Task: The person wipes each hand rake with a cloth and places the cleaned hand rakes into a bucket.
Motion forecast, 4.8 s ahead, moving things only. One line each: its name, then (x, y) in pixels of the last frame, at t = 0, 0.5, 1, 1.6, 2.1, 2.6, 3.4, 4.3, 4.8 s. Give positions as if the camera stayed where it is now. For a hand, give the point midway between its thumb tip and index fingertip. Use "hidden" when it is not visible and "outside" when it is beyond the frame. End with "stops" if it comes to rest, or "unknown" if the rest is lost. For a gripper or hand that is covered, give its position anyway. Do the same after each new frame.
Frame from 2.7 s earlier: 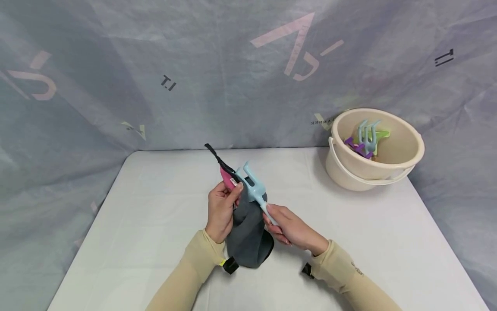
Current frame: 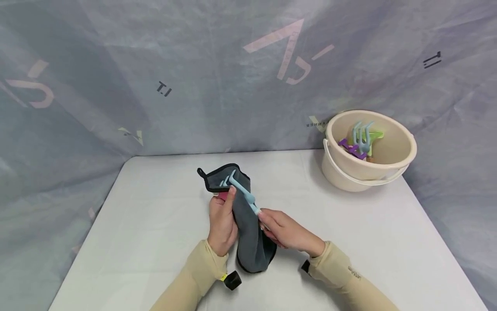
light blue hand rake: (251, 201) (250, 210) (252, 209) (254, 206) (252, 211) (258, 206) (254, 207) (262, 210) (266, 212)
gray and pink cloth: (248, 219) (245, 223) (237, 213) (244, 213) (245, 217) (243, 213) hidden (244, 216) (247, 216)
left hand: (236, 187) (224, 178) (215, 180) (233, 194) (236, 197) (232, 191) unknown
right hand: (262, 224) (261, 226) (266, 224) (266, 221) (266, 222) (271, 219) (270, 223) (279, 223) (287, 223)

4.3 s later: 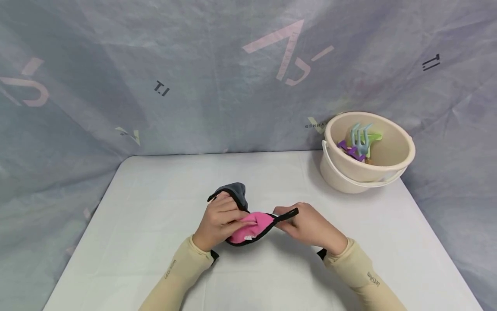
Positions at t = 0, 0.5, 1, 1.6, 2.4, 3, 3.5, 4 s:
light blue hand rake: (260, 212) (264, 213) (267, 216) (268, 215) (255, 207) (256, 202) (256, 200) (252, 182)
gray and pink cloth: (242, 218) (245, 218) (240, 217) (243, 213) (238, 212) (235, 211) (232, 210) (242, 200)
left hand: (251, 221) (258, 224) (242, 217) (260, 209) (245, 193) (223, 181) (203, 174) (228, 167)
right hand: (278, 225) (286, 225) (281, 225) (275, 217) (271, 213) (269, 211) (268, 208) (263, 195)

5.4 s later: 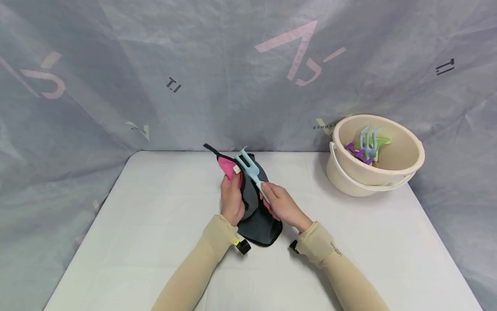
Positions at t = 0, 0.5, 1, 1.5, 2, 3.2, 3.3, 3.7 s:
light blue hand rake: (255, 175) (261, 184) (271, 200) (279, 205) (282, 200) (295, 175) (293, 174) (285, 178)
gray and pink cloth: (252, 201) (256, 205) (260, 209) (264, 209) (265, 209) (257, 204) stops
left hand: (245, 168) (257, 176) (268, 190) (274, 197) (276, 199) (252, 176) stops
right hand: (263, 192) (288, 170) (288, 165) (284, 174) (291, 169) (324, 156) (323, 158) (315, 174)

